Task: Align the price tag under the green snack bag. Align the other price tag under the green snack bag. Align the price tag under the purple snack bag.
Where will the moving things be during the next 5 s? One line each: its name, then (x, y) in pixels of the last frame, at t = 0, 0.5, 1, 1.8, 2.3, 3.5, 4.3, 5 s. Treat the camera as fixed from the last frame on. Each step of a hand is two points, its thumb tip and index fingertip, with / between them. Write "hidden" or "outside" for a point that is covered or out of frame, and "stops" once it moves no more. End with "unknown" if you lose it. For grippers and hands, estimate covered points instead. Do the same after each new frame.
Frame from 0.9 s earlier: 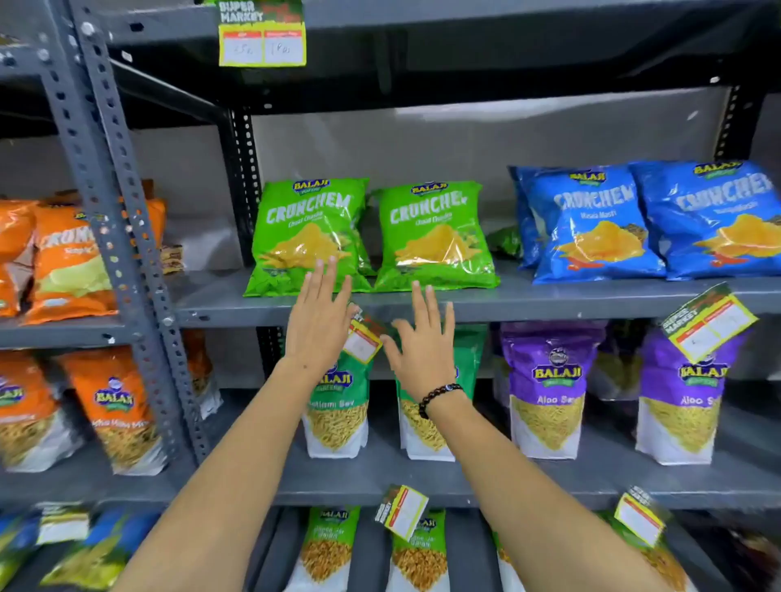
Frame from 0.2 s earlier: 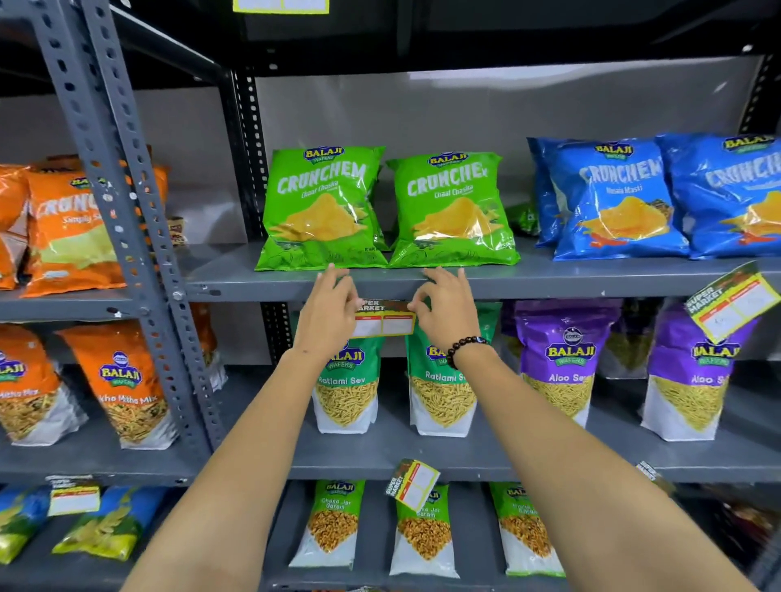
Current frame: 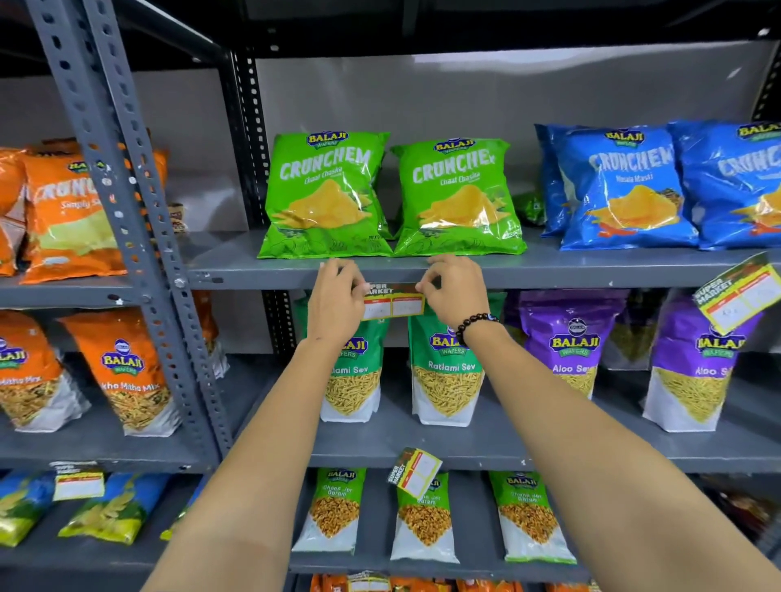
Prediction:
yellow supermarket price tag: (415, 471) (415, 471) (415, 471) (408, 476) (399, 481) stops
yellow supermarket price tag: (645, 474) (645, 474) (645, 474) (645, 474) (645, 474) (645, 474) (645, 474) (664, 483)
left hand: (364, 284)/(360, 290) (371, 269)/(354, 263) (369, 300)/(335, 274) (391, 479)/(383, 484) (374, 472)/(371, 478) (394, 460)/(369, 450) (595, 465)/(585, 432) (634, 467)/(636, 471)
right hand: (418, 283)/(421, 292) (404, 266)/(426, 261) (403, 308)/(428, 269) (414, 455)/(416, 454) (423, 475)/(426, 474) (407, 458)/(423, 449) (648, 490)/(650, 469) (683, 472)/(683, 477)

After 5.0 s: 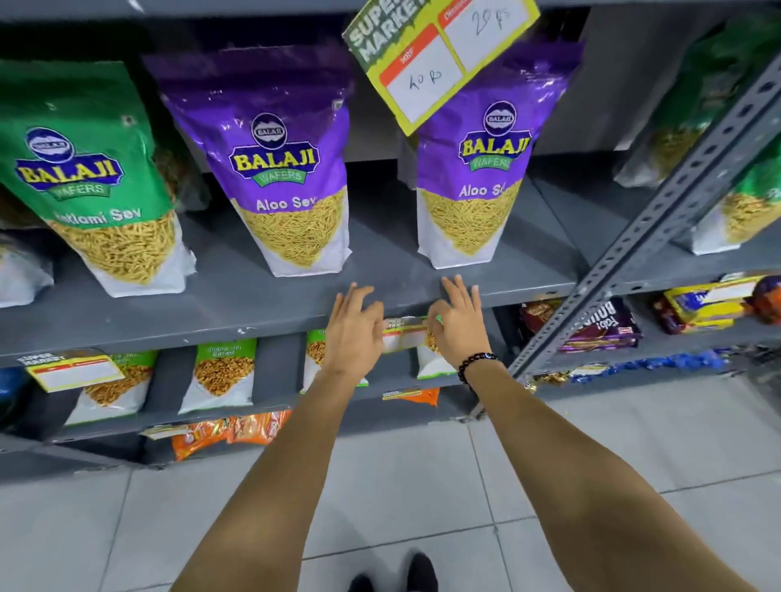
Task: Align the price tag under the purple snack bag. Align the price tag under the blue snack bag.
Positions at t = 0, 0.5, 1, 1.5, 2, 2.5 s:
yellow supermarket price tag: (404, 332) (404, 322) (409, 326) (412, 330) (422, 370) (422, 370)
left hand: (372, 320)/(374, 324) (367, 322)/(373, 320) (387, 311)/(367, 303) (391, 304)/(366, 274) (365, 81)/(326, 21) outside/(349, 18)
right hand: (434, 315)/(434, 320) (433, 309)/(430, 313) (417, 306)/(429, 293) (420, 299)/(431, 272) (496, 41)/outside outside

